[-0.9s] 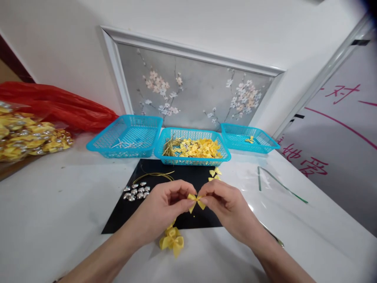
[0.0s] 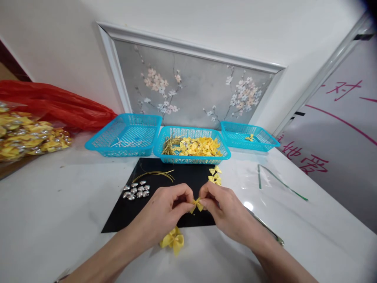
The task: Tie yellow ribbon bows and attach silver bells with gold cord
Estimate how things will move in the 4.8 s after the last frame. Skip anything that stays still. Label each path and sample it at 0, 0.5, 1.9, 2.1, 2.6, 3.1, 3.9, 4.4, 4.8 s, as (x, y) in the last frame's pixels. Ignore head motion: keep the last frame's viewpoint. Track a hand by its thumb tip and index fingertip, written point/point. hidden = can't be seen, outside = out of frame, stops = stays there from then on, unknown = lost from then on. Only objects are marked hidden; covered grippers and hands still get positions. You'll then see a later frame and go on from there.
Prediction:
yellow ribbon bow: (197, 204) (198, 204) (195, 201) (198, 203) (196, 195) (196, 199) (217, 184) (215, 192) (217, 185)
left hand: (191, 204)/(191, 210) (197, 202)/(193, 205) (201, 204)/(197, 193) (202, 207)/(201, 195) (201, 199)/(194, 186) (197, 187)/(193, 202) (190, 182)/(191, 184) stops
right hand: (204, 200)/(205, 206) (206, 198)/(207, 204) (200, 199)/(200, 203) (200, 197)/(202, 203) (199, 190)/(201, 198) (199, 191)/(206, 203) (225, 182)/(228, 190) (221, 181)/(219, 184) (216, 190)/(212, 187)

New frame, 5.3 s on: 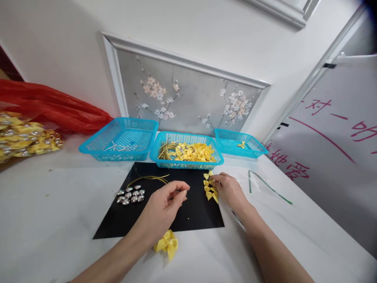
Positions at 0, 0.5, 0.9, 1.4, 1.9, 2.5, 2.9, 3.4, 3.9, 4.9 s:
yellow ribbon bow: hidden hidden (161, 218) (175, 204) (193, 204) (194, 202) (194, 203) (195, 208) (192, 213) (194, 206)
left hand: (187, 191)/(190, 191) (186, 191)/(191, 192) (170, 177)/(172, 177) (176, 182)/(177, 182) (192, 195)/(189, 189) (196, 198)/(194, 191) (190, 203)/(195, 202) (186, 204)/(188, 212) (183, 211)/(184, 219) (196, 210)/(195, 192)
right hand: (216, 182)/(209, 181) (223, 177)/(216, 177) (200, 193)/(195, 197) (185, 207)/(182, 210) (195, 198)/(188, 194) (199, 194)/(195, 191) (199, 198)/(196, 204) (200, 200)/(198, 208) (198, 205)/(196, 216) (200, 203)/(204, 210)

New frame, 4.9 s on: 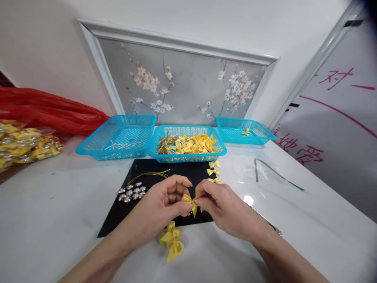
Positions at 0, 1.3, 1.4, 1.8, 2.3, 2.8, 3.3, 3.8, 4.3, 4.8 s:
yellow ribbon bow: (190, 204) (189, 199) (190, 200) (195, 203) (189, 197) (191, 198) (190, 201) (190, 199) (218, 188) (214, 198)
left hand: (195, 206)/(193, 187) (197, 200)/(188, 188) (199, 203)/(190, 192) (196, 195)/(191, 203) (194, 187)/(189, 202) (193, 194)/(188, 194) (193, 191)/(192, 199) (190, 194)/(187, 204) (185, 183)/(186, 185) (184, 184)/(186, 186)
right hand: (201, 198)/(204, 205) (195, 192)/(198, 196) (195, 191)/(199, 201) (197, 189)/(204, 203) (190, 193)/(195, 204) (191, 196)/(194, 202) (191, 190)/(196, 197) (188, 203)/(190, 193) (223, 181)/(224, 187) (223, 186)/(223, 190)

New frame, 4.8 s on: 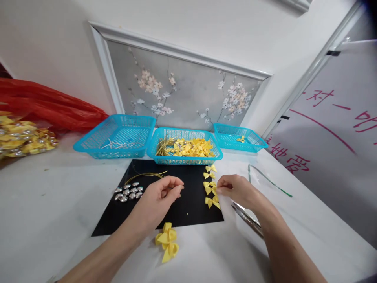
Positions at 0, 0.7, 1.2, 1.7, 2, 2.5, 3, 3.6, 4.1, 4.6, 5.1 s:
yellow ribbon bow: (166, 235) (166, 235) (166, 235) (171, 222) (186, 201) (187, 193) (190, 203) (189, 206) (191, 203) (190, 199) (190, 197)
left hand: (183, 185)/(184, 187) (178, 184)/(180, 185) (176, 181)/(179, 183) (177, 179)/(178, 183) (189, 195)/(189, 193) (189, 191)/(190, 192) (189, 201)/(190, 206) (184, 206)/(186, 213) (191, 198)/(185, 204) (192, 201)/(187, 187) (192, 203)/(189, 186)
right hand: (219, 190)/(219, 193) (203, 199)/(201, 202) (182, 210)/(177, 218) (178, 215)/(176, 220) (191, 194)/(190, 194) (191, 195)/(190, 181) (197, 196)/(195, 201) (198, 200)/(197, 208) (200, 197)/(202, 202) (198, 197)/(199, 200) (194, 196)/(193, 185)

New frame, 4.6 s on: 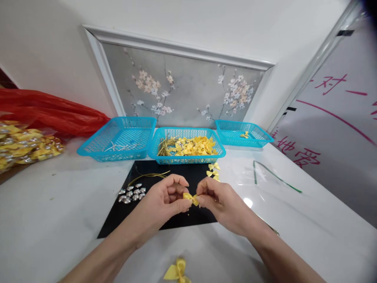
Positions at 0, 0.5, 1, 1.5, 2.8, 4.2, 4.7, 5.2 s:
yellow ribbon bow: (191, 199) (191, 197) (193, 202) (204, 181) (199, 169) stops
yellow ribbon bow: (178, 271) (178, 271) (178, 271) (178, 271) outside (189, 193) (191, 198) (193, 197)
left hand: (193, 201)/(189, 187) (193, 203)/(191, 186) (191, 196)/(188, 191) (180, 177)/(180, 176) (173, 177)/(175, 177) (189, 185)/(192, 188) (188, 187)/(190, 181) (193, 197)/(194, 192)
right hand: (200, 196)/(202, 200) (196, 196)/(194, 185) (198, 198)/(193, 187) (208, 178)/(211, 177) (190, 259)/(176, 275) (196, 192)/(194, 189) (198, 191)/(196, 190) (201, 193)/(195, 194)

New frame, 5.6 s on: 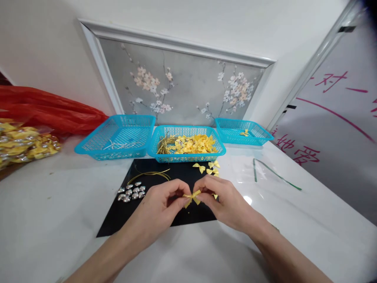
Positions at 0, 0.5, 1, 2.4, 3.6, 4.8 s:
yellow ribbon bow: (193, 197) (191, 203) (193, 201) (194, 196) (198, 177) (199, 171)
left hand: (190, 196)/(191, 202) (189, 199)/(189, 206) (195, 195)/(189, 203) (192, 191)/(189, 190) (181, 182)/(184, 182) (177, 175)/(179, 177)
right hand: (201, 193)/(196, 198) (199, 197)/(199, 203) (200, 197)/(201, 203) (201, 186)/(198, 178) (200, 167)/(201, 171) unknown

